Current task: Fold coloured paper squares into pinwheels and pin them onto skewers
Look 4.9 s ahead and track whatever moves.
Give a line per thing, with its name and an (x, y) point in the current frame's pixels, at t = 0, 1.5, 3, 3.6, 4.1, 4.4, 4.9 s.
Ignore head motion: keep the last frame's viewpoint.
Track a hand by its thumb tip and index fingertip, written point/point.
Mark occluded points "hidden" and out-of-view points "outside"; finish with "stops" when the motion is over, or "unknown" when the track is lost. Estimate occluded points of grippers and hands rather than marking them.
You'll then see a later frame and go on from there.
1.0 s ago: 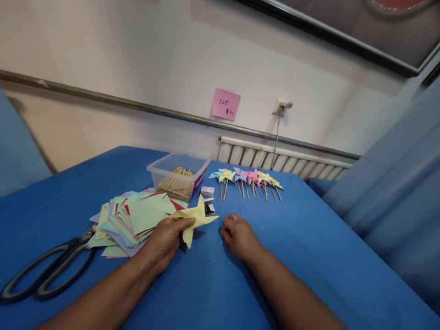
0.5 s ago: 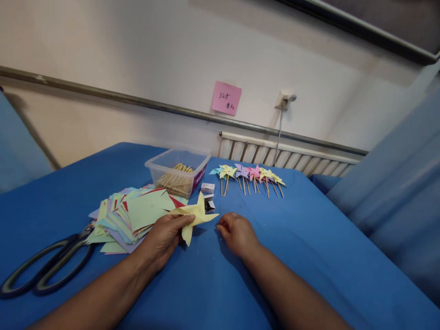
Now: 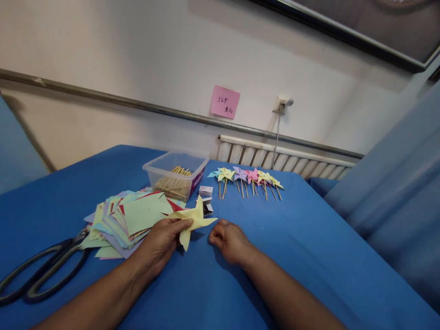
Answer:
yellow paper pinwheel: (195, 219) (197, 222) (199, 225) (207, 229) stops
left hand: (197, 222)/(197, 223) (200, 225)/(200, 223) (200, 226)/(198, 224) (207, 232)/(204, 234) (207, 235)/(204, 234) stops
right hand: (213, 239)/(212, 242) (219, 236)/(219, 241) (228, 230)/(226, 232) (213, 235)/(210, 239) stops

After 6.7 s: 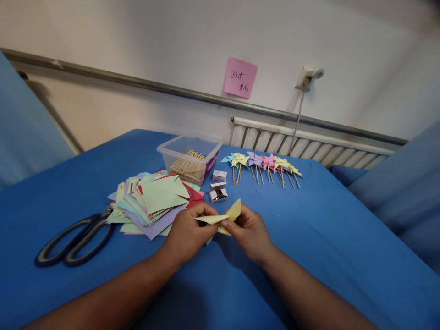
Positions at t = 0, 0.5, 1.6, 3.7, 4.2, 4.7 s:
yellow paper pinwheel: (225, 217) (226, 218) (220, 209) hidden (220, 223) (215, 206)
left hand: (222, 223)/(218, 222) (222, 223)/(220, 222) (223, 212)/(221, 220) unknown
right hand: (221, 223)/(224, 218) (223, 220)/(225, 218) (232, 215)/(229, 213) (179, 157)/(184, 155) (209, 144)/(204, 141) (217, 228)/(216, 229)

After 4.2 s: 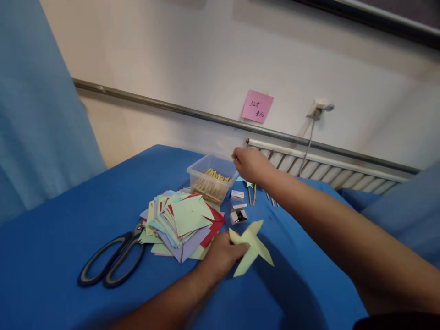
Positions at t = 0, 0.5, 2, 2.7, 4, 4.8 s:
yellow paper pinwheel: (251, 245) (244, 226) (247, 233) stops
left hand: (252, 247)/(247, 252) (246, 230)/(243, 234) (250, 234)/(245, 242) (251, 234)/(245, 241) (248, 233)/(244, 240) (252, 236)/(248, 243)
right hand: (239, 167)/(235, 163) (254, 251)/(248, 251) (254, 247)/(248, 260) (254, 248)/(249, 261) (250, 251)/(252, 261) (250, 250)/(253, 259)

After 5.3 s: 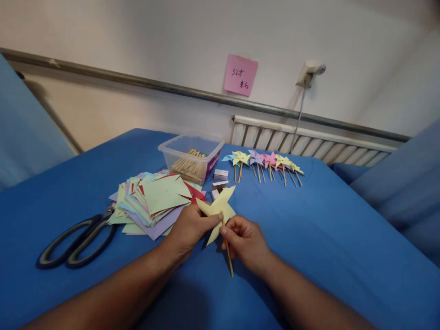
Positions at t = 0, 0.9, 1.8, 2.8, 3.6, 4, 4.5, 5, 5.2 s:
yellow paper pinwheel: (220, 211) (222, 208) (224, 203) (227, 214) (228, 221) stops
wooden skewer: (228, 245) (228, 242) (229, 240) (216, 252) (216, 259) stops
left hand: (225, 216)/(221, 221) (227, 216)/(226, 214) (225, 216)/(223, 209) (231, 217)/(229, 214) (233, 226)/(231, 219) (235, 223)/(232, 220) (234, 222)/(233, 220) (234, 222)/(230, 227) (235, 225)/(230, 227)
right hand: (220, 227)/(226, 236) (223, 222)/(227, 234) (223, 221)/(226, 233) (236, 214)/(237, 213) (230, 222)/(237, 227) stops

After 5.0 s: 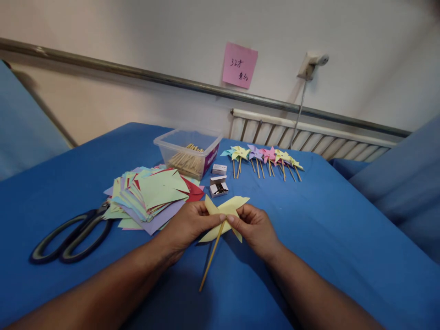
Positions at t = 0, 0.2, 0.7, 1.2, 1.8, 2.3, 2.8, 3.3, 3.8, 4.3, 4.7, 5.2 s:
yellow paper pinwheel: (225, 214) (225, 215) (225, 216) (226, 216) (225, 216) (214, 200) (221, 194) (224, 196) (217, 204) (224, 211) (225, 212) (226, 215)
wooden skewer: (212, 254) (212, 253) (212, 254) (212, 254) (212, 254) (217, 236) (223, 228) (223, 229) (216, 240) (220, 246) (220, 251) (220, 255)
small metal pin: hidden hidden hidden hidden hidden hidden hidden (224, 196) (224, 203) (224, 211) stops
left hand: (231, 217)/(227, 222) (232, 220)/(226, 222) (231, 223)/(227, 219) (232, 222)/(229, 222) (231, 221)/(230, 218) (217, 203)/(218, 204) (222, 207)/(222, 200) (211, 195)/(215, 188) (218, 204)/(216, 202) (227, 211)/(226, 210) (227, 211)/(224, 212) (227, 215)/(222, 217)
right hand: (226, 217)/(234, 222) (227, 216)/(234, 222) (227, 216)/(233, 223) (227, 217)/(233, 223) (226, 215)/(235, 223) (217, 223)/(220, 226) (215, 223)/(222, 231) (217, 222)/(218, 229) (216, 231)/(217, 231) (226, 215)/(224, 208) stops

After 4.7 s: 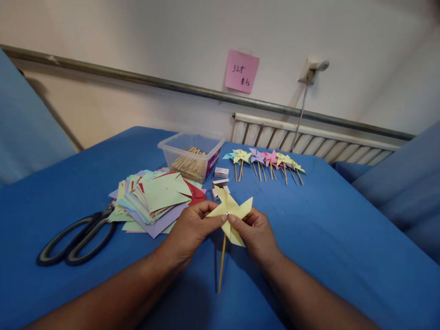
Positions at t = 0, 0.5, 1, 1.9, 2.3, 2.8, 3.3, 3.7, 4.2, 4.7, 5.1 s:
wooden skewer: (223, 254) (223, 259) (218, 258) (215, 258) (216, 250) (221, 252) (225, 248) (221, 250) (219, 252) (216, 254) (213, 264)
left hand: (230, 214)/(226, 215) (230, 218)/(224, 220) (229, 217)/(221, 222) (229, 216)/(224, 220) (225, 211)/(221, 214) (224, 210)/(218, 217) (225, 213)/(221, 214) (225, 212)/(221, 212) (230, 217)/(232, 210) (228, 213)/(233, 205) (232, 223)/(238, 211)
right hand: (228, 216)/(227, 211) (229, 219)/(227, 213) (227, 219)/(229, 218) (228, 220)/(228, 218) (220, 230)/(225, 220) (220, 233)/(234, 220) (224, 228)/(232, 223) (226, 225)/(232, 225) (228, 221)/(232, 225) (245, 209)/(241, 211) (237, 211)/(237, 217)

